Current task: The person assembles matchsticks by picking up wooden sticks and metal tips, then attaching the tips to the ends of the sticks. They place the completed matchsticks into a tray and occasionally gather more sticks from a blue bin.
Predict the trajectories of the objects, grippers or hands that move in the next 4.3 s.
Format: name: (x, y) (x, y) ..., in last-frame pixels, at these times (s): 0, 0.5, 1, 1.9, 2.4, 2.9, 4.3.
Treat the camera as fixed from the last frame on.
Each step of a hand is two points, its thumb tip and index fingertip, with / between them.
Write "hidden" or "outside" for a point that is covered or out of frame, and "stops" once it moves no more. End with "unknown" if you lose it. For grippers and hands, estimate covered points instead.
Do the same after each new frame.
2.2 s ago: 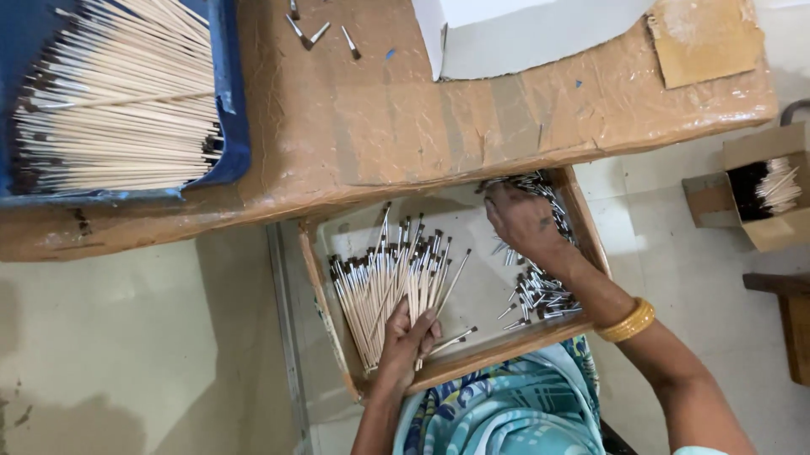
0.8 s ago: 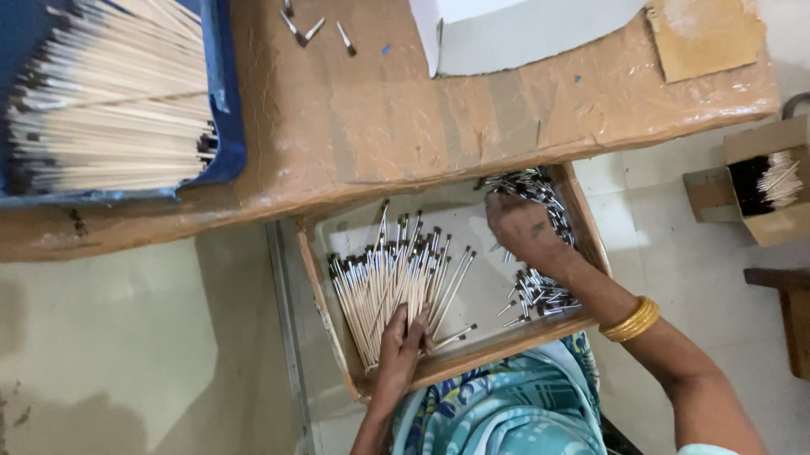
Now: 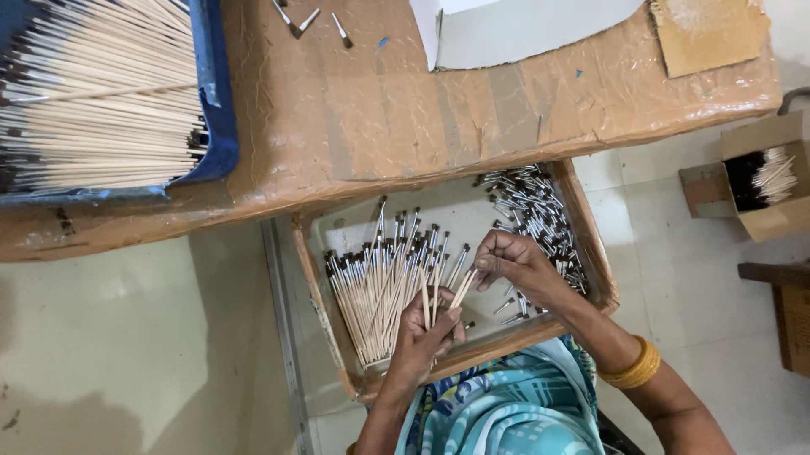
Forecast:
small handful of wooden sticks: (430, 303) (436, 302) (421, 287) (431, 297) (434, 304) (422, 297) (452, 291)
wooden stick fitted with a metal tip: (462, 291) (467, 295) (452, 276) hidden hidden hidden hidden
left hand: (455, 309)/(454, 300) (452, 312)/(454, 301) (415, 311)/(411, 288) (451, 306)/(455, 285) (460, 311)/(467, 298) (422, 303)/(424, 280) (464, 302)/(475, 288)
right hand: (481, 260)/(479, 264) (480, 263)/(479, 266) (490, 230)/(493, 225) (486, 242)/(483, 244) (488, 259)/(487, 261) (470, 260)/(466, 257) (502, 238)/(498, 238)

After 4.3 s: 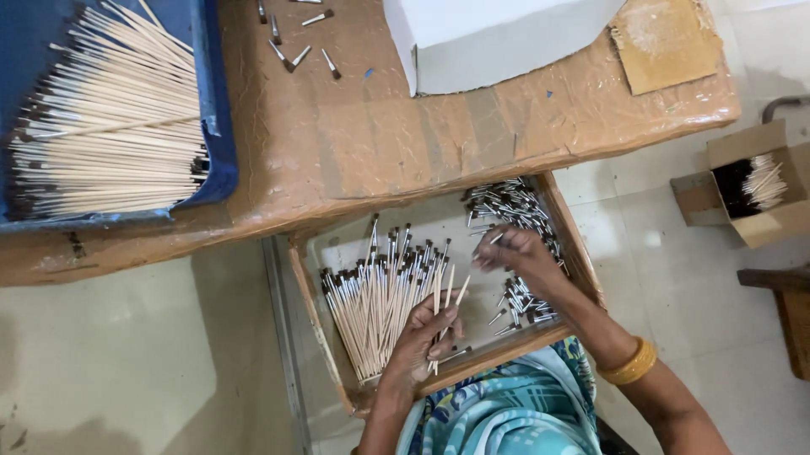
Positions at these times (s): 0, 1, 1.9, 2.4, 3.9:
small handful of wooden sticks: (440, 298) (420, 296) (436, 319) (419, 302) (439, 316)
left hand: (451, 308)/(462, 294) (418, 313)/(418, 301) (454, 325)/(457, 312) (420, 325)/(429, 313) (435, 317)/(443, 305)
right hand: (487, 246)/(483, 246) (488, 247)/(478, 247) (473, 281)/(472, 286) (492, 249)/(483, 235) (468, 260)/(465, 262)

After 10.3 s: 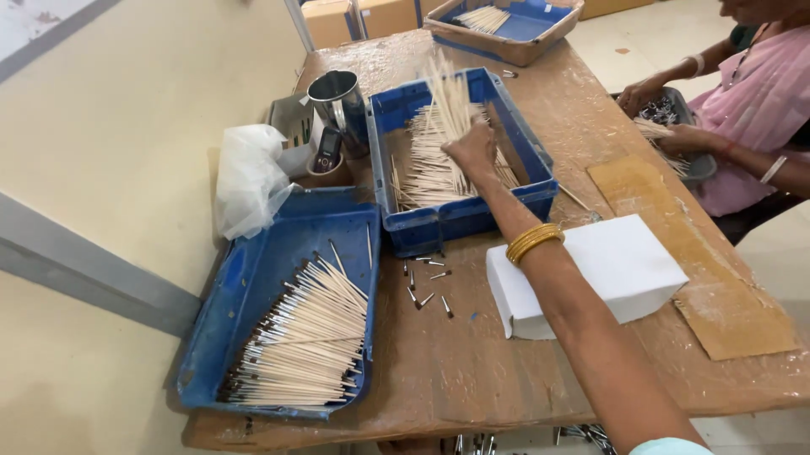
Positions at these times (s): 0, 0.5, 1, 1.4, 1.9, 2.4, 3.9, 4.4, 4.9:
large bundle of wooden sticks: (452, 107) (486, 94) (502, 116) (507, 230) (469, 310) (501, 317) (497, 319) (500, 341) (517, 339)
single bare wooden stick: hidden hidden (464, 81) (454, 255) (418, 251) (490, 238) (427, 270) (420, 344) (432, 318)
right hand: (445, 144)/(464, 121) (463, 113)/(482, 95) (480, 113)/(480, 109) (485, 263)/(478, 232) (462, 342)/(459, 302) (480, 366)/(472, 318) (478, 339)/(479, 306) (473, 358)/(476, 322) (490, 357)/(492, 331)

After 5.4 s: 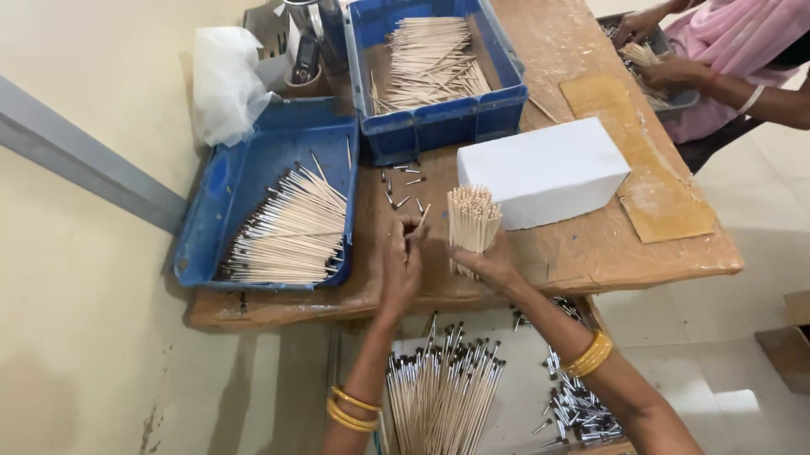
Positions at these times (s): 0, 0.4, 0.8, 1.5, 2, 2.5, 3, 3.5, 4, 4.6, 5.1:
large bundle of wooden sticks: (472, 225) (470, 231) (443, 246) (481, 380) outside outside (480, 406) (482, 393) (480, 391) (492, 397) (499, 393)
small bunch of wooden sticks: hidden hidden hidden hidden hidden hidden hidden hidden (528, 369) (559, 391) (558, 392)
left hand: (421, 230)/(425, 227) (481, 271)/(444, 211) (480, 274)/(475, 239) (496, 396)/(507, 358) outside outside (495, 421)/(494, 404) (501, 406)/(501, 386) (499, 403)/(495, 381) (511, 413)/(509, 391) (522, 406)/(516, 382)
right hand: (451, 251)/(455, 231) (453, 265)/(458, 219) (458, 288)/(445, 235) (497, 431)/(469, 402) (501, 408)/(481, 416) outside (527, 440)/(521, 439) (508, 400)/(507, 401) (524, 384)/(516, 381) (525, 397)/(524, 391) (525, 397)/(527, 393)

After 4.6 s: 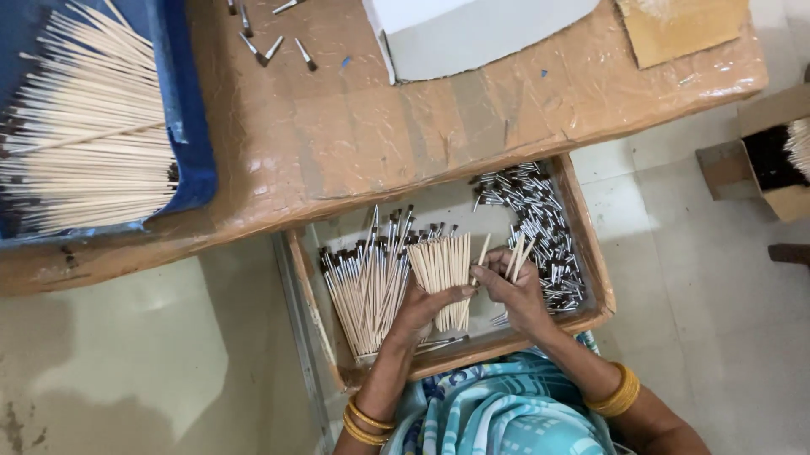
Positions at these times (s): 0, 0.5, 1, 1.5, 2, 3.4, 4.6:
small bunch of wooden sticks: (518, 260) (516, 260) (493, 257) (508, 261) (510, 303) (512, 260) (486, 327)
left hand: (466, 294)/(463, 267) (480, 289)/(471, 260) (472, 286)/(462, 256) (463, 285)/(454, 260) stops
right hand: (480, 274)/(478, 265) (480, 271)/(481, 266) (476, 270)/(474, 271) (505, 251)/(495, 248) (492, 285)/(490, 281) (493, 259)/(486, 265) (480, 301)/(477, 293)

